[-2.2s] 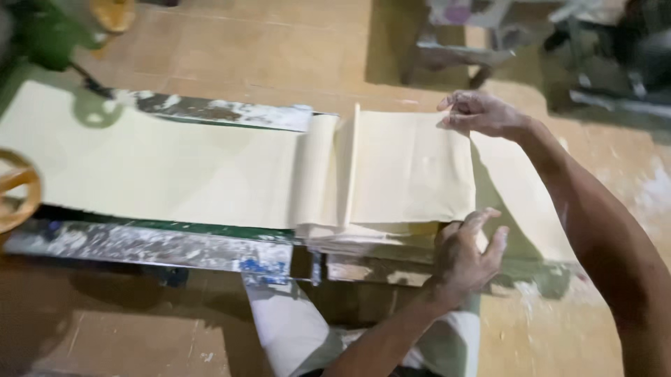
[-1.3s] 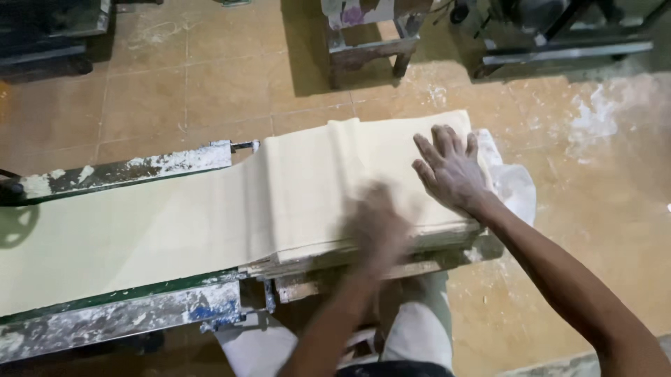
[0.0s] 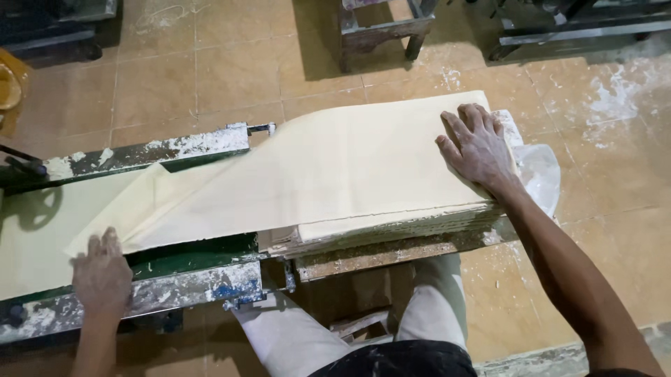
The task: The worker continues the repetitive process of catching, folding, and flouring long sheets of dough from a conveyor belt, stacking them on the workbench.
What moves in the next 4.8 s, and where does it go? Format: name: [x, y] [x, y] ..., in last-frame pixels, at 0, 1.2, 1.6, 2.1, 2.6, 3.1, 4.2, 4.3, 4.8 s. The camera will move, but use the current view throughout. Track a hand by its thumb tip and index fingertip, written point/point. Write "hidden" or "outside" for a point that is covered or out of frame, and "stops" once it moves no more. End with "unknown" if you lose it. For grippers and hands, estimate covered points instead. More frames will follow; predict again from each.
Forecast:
long pale dough sheet: [262, 188] [256, 193] [256, 193] [231, 196] [206, 204] [172, 214] [116, 202] [125, 213] [273, 207]
left hand: [118, 252]/[114, 228] [348, 189]/[344, 160] [312, 170]/[305, 146] [133, 187]/[94, 191] [104, 246]/[84, 245] [95, 261]/[76, 283] [154, 225]/[147, 224] [212, 215]/[210, 211] [494, 208]/[490, 201]
right hand: [441, 139]/[446, 115] [409, 144]/[417, 115] [378, 153]/[381, 132] [329, 174]/[330, 144] [382, 134]/[411, 113] [117, 183]/[115, 165] [198, 102]/[202, 101] [243, 86]/[241, 84] [441, 88]/[447, 95]

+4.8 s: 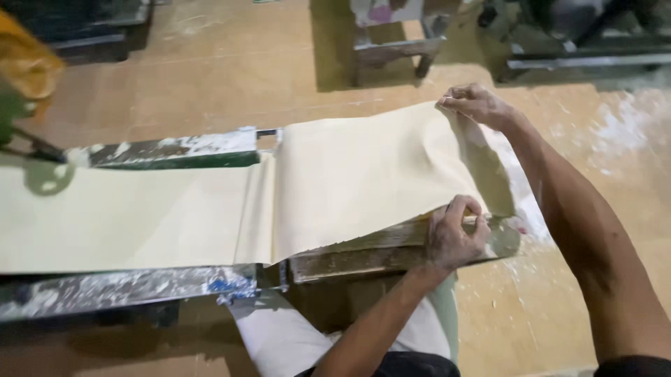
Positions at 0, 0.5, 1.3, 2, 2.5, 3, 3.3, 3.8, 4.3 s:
long pale dough sheet: [267, 204] [279, 200] [272, 186] [256, 186] [256, 204] [262, 188] stops
left hand: [482, 220]/[477, 212] [472, 263]/[481, 242] [309, 122]/[302, 115] [274, 240]/[277, 197] [238, 255]/[246, 239] [312, 209]/[315, 186] [324, 167]/[318, 145] [277, 186]/[271, 165] [122, 250]/[78, 261]
right hand: [437, 104]/[443, 110] [488, 116]/[491, 102] [483, 126]/[480, 118] [504, 181]/[498, 186] [526, 174]/[526, 175] [431, 146]/[448, 128] [419, 141]/[428, 126] [414, 136]/[432, 115] [172, 219]/[161, 196]

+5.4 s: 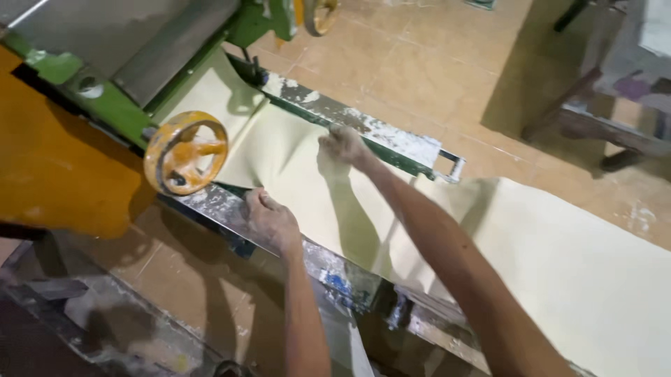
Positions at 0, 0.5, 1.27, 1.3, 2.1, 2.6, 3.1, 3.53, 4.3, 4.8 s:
long pale dough sheet: [341, 204] [416, 236] [540, 289] [543, 288] [528, 284] stops
left hand: [264, 192]/[265, 187] [587, 308]/[600, 299] outside outside outside outside [614, 341]/[609, 294] [556, 248]/[560, 218] [539, 321]/[545, 284] outside/[588, 363]
right hand: [328, 132]/[329, 131] [585, 179]/[581, 166] outside outside outside outside [619, 310]/[639, 281] [667, 290]/outside outside outside

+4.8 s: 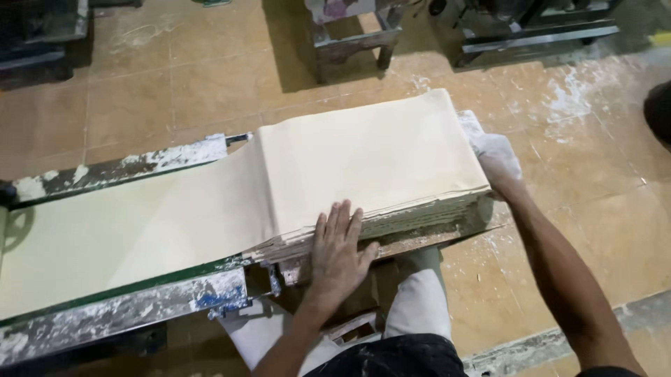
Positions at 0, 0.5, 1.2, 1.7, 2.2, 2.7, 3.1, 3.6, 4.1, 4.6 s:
long pale dough sheet: [241, 204] [241, 204] [241, 204] [241, 204] [95, 252] [51, 237] [168, 217] [235, 190] [250, 191] [242, 200]
left hand: [375, 243]/[360, 212] [314, 190]/[307, 166] [259, 206]/[246, 192] [82, 289]/[30, 305] [52, 302]/[34, 314] [65, 247]/[52, 250] [336, 174]/[336, 160] [482, 206]/[466, 194] [515, 213]/[491, 205] [504, 233]/[489, 219]
right hand: [459, 163]/[463, 162] [382, 146]/[396, 120] [335, 152]/[348, 127] [86, 250]/[81, 223] [78, 215]/[82, 199] [86, 171]/[89, 161] [284, 102]/[276, 96] [398, 101]/[394, 92] [426, 98]/[420, 90] [392, 125]/[398, 103]

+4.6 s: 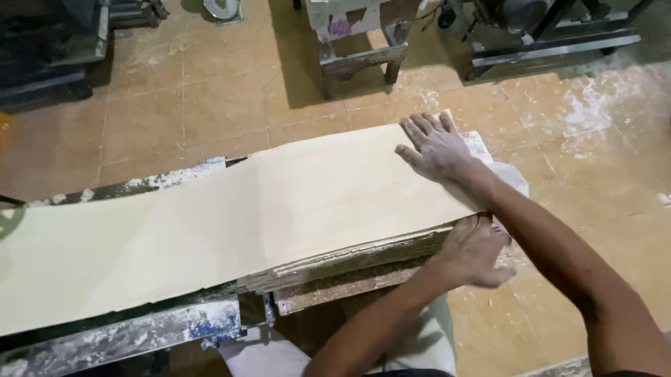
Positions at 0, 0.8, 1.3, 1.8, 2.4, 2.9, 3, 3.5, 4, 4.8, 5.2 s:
long pale dough sheet: [246, 217] [237, 224] [237, 224] [237, 224] [237, 224] [237, 224] [237, 224] [237, 224] [237, 224] [123, 240] [169, 223]
left hand: [512, 268]/[497, 249] [444, 303]/[450, 278] [356, 222]/[343, 192] [284, 196]/[276, 171] [306, 206]/[280, 181] [298, 220]/[268, 202] [308, 212]/[299, 189] [184, 278]/[167, 259] [83, 312]/[28, 342] [87, 278]/[78, 281] [298, 218]/[301, 206]
right hand: [397, 146]/[403, 122] [450, 180]/[452, 183] [361, 185]/[364, 153] [390, 141]/[407, 130] [384, 171]/[402, 148] [366, 191]/[382, 163] [321, 221]/[322, 188] [283, 186]/[297, 166] [64, 248]/[58, 229] [83, 198]/[89, 187] [267, 136]/[257, 122]

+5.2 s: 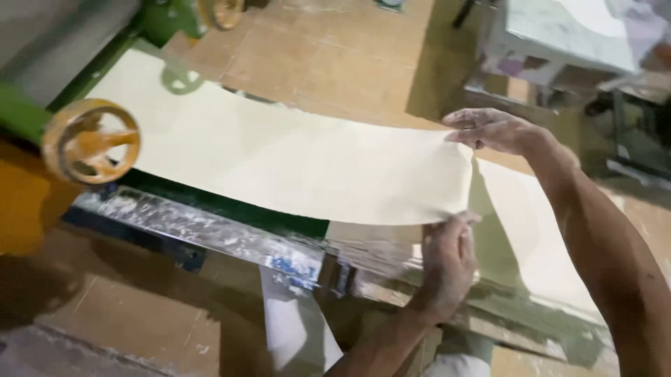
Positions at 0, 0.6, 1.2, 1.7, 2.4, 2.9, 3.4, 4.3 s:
long pale dough sheet: [294, 162] [326, 168] [349, 178] [383, 187] [399, 199] [409, 206] stops
left hand: [463, 230]/[475, 222] [548, 285]/[564, 283] [605, 338]/[595, 315] [643, 376]/[616, 353] [576, 315]/[567, 298] [573, 364]/[587, 338] [472, 288]/[484, 283] [435, 212]/[420, 182]
right hand: [451, 139]/[443, 121] [531, 171]/[532, 173] [568, 184]/[562, 178] [593, 190]/[580, 182] [571, 227]/[585, 204] [600, 302]/[602, 303] [618, 296]/[612, 297] [512, 214]/[545, 200]

